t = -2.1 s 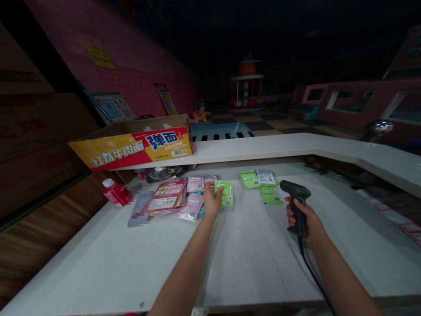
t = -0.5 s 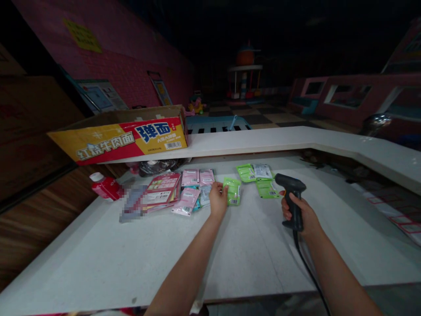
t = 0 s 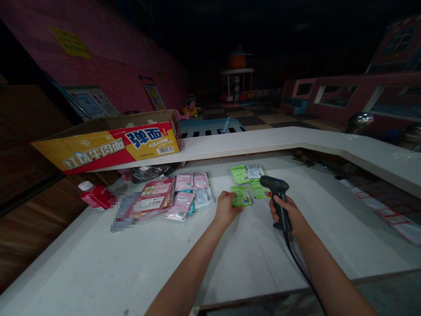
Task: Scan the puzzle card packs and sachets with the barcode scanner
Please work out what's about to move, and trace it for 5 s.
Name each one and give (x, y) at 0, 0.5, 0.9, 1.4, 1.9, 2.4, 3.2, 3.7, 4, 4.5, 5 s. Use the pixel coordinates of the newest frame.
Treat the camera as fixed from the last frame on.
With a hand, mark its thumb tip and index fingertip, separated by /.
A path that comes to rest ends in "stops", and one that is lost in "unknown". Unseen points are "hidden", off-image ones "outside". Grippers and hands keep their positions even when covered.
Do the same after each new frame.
black barcode scanner: (280, 201) (279, 202) (276, 206) (257, 214) (247, 207) (246, 212) (245, 217) (264, 200) (275, 193) (288, 190) (295, 189)
pink sachet: (180, 205) (180, 205) (180, 207) (180, 210) (181, 211) (197, 189) (195, 190) (201, 190) (222, 192) (250, 191) (260, 193)
left hand: (241, 208)/(239, 197) (240, 202)/(239, 195) (195, 205)/(196, 200) (176, 218)/(168, 217) (183, 219)/(183, 218) (197, 196)/(197, 194) (195, 199)/(196, 197) (200, 198)/(200, 195) (223, 196)/(222, 199) (250, 192)/(247, 195) (257, 202)/(255, 193)
right hand: (273, 196)/(269, 196) (272, 197)/(269, 197) (269, 203)/(266, 201) (248, 211)/(247, 210) (241, 202)/(237, 203) (239, 211)/(235, 205) (239, 217)/(237, 216) (256, 197)/(253, 196) (268, 189)/(266, 188) (283, 184)/(281, 184) (290, 182)/(287, 183)

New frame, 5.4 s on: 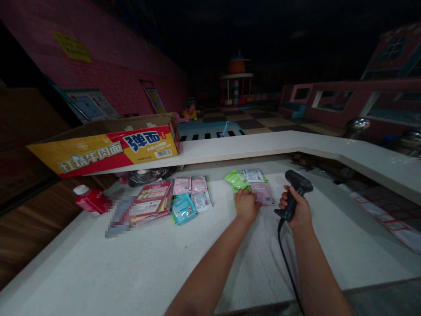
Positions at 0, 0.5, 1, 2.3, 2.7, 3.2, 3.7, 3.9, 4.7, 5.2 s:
black barcode scanner: (294, 194) (285, 195) (257, 210) (251, 215) (249, 219) (250, 217) (278, 198) stops
blue sachet: (184, 209) (184, 209) (187, 207) (199, 192) (198, 193) (211, 194) (225, 196) (240, 200) (246, 199) (246, 199)
left hand: (261, 204)/(257, 199) (230, 202)/(232, 198) (188, 212)/(179, 212) (192, 202)/(193, 201) (191, 203)/(192, 203) unknown
right hand: (289, 187)/(286, 188) (279, 189)/(277, 189) (249, 206)/(247, 206) (243, 213)/(240, 211) (242, 221)/(240, 220) (244, 217)/(241, 216) (274, 192)/(271, 192) (275, 191)/(272, 192) stops

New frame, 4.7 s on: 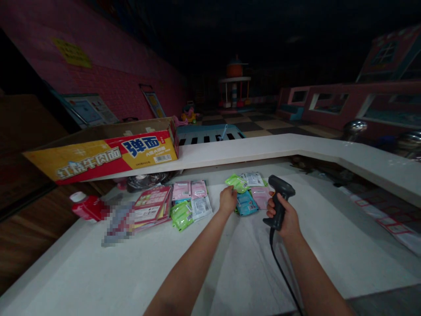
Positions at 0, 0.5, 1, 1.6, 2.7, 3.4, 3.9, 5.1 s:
black barcode scanner: (280, 200) (278, 200) (276, 202) (270, 207) (271, 207) (249, 228) (249, 233) (282, 202)
white sachet: (201, 206) (201, 206) (201, 206) (201, 207) (200, 209) (193, 206) (193, 209) (228, 191)
left hand: (234, 191)/(235, 187) (241, 196)/(237, 187) (242, 216)/(239, 200) (206, 208)/(192, 210) (197, 208)/(191, 203) (186, 208)/(183, 205) (185, 211)/(185, 207) (227, 195)/(219, 198)
right hand: (276, 194)/(271, 195) (275, 193)/(270, 194) (273, 195)/(267, 196) (266, 201)/(263, 202) (268, 200)/(263, 202) (244, 234)/(239, 227) (244, 241)/(240, 235) (278, 196)/(274, 196)

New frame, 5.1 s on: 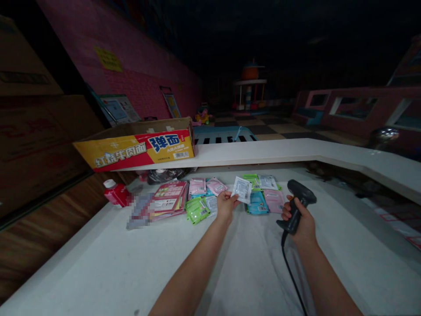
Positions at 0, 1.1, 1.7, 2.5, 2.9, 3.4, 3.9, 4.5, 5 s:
black barcode scanner: (297, 205) (299, 203) (296, 205) (293, 206) (288, 208) (268, 219) (262, 224) (264, 223) (281, 210)
white sachet: (242, 190) (267, 179) stops
pink sachet: (216, 186) (216, 186) (218, 185) (222, 187) (220, 194) (207, 190) (208, 189) (209, 189) (216, 190)
left hand: (240, 193)/(232, 196) (259, 186)/(261, 185) (220, 185)/(215, 182) (220, 183)/(214, 185) (219, 197)/(215, 196) (213, 196)/(209, 198) (211, 196)/(209, 198) (211, 196)/(209, 198) (217, 197)/(214, 198)
right hand: (293, 199)/(289, 198) (296, 195)/(291, 196) (292, 198)/(288, 199) (289, 199)/(285, 200) (284, 201)/(280, 202) (263, 215)/(259, 214) (255, 225)/(251, 221) (257, 225)/(254, 223) (276, 206)/(272, 204)

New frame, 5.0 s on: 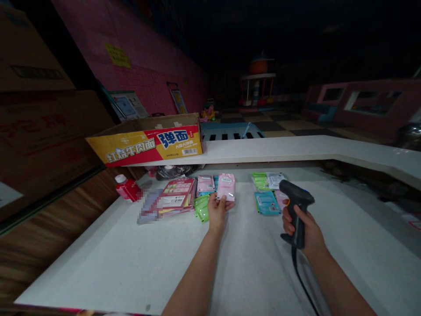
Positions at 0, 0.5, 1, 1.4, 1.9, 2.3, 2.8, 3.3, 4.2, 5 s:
black barcode scanner: (297, 212) (305, 208) (306, 207) (305, 208) (303, 211) (303, 211) (303, 211) (290, 214) (275, 227) (300, 209)
pink sachet: (226, 188) (254, 180) (262, 178) stops
green sachet: (202, 208) (202, 208) (202, 208) (202, 208) (208, 208) (210, 208) (212, 209) (220, 193) (217, 196) (219, 197)
left hand: (227, 194)/(223, 196) (254, 182)/(249, 185) (258, 183)/(257, 185) (250, 187)/(250, 185) (209, 210)/(205, 200) (210, 214)/(205, 198) (207, 211)/(211, 194) (218, 189)/(217, 191) (213, 191)/(213, 199) (212, 190)/(212, 196)
right hand: (292, 206)/(286, 204) (301, 200)/(297, 202) (303, 198)/(299, 203) (302, 200)/(298, 203) (300, 204)/(293, 204) (299, 204)/(293, 203) (300, 203)/(296, 205) (286, 209)/(278, 207) (270, 229)/(266, 227) (296, 204)/(290, 202)

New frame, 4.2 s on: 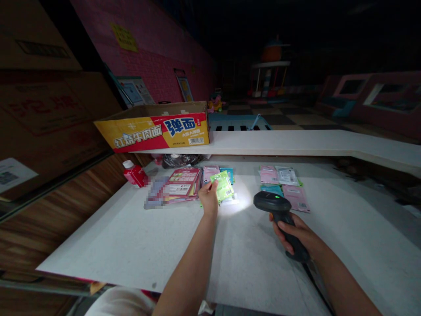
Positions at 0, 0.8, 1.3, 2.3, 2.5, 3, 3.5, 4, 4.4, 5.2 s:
black barcode scanner: (282, 221) (310, 205) (332, 203) (347, 204) (348, 204) (343, 203) (321, 203) (300, 207) (297, 208) (276, 224)
green sachet: (222, 186) (225, 188) (263, 191) (298, 192) (298, 192) (300, 193) (294, 197) stops
white sachet: (228, 192) (228, 192) (228, 192) (228, 192) (228, 192) (228, 192) (229, 195) (236, 198) (239, 194) (229, 186)
left hand: (218, 181)/(217, 189) (218, 180)/(217, 186) (260, 191)/(254, 190) (292, 206)/(290, 193) (294, 207)/(291, 195) (291, 202)/(290, 193) (230, 193)/(231, 188) (232, 201)/(230, 196) (239, 204)/(228, 195) (224, 187)/(221, 186)
right hand: (276, 223)/(271, 220) (306, 199)/(299, 197) (330, 195)/(323, 194) (344, 194)/(338, 194) (345, 194)/(338, 194) (342, 194)/(334, 193) (316, 196)/(310, 194) (293, 202)/(289, 200) (290, 203)/(285, 201) (272, 230)/(265, 222)

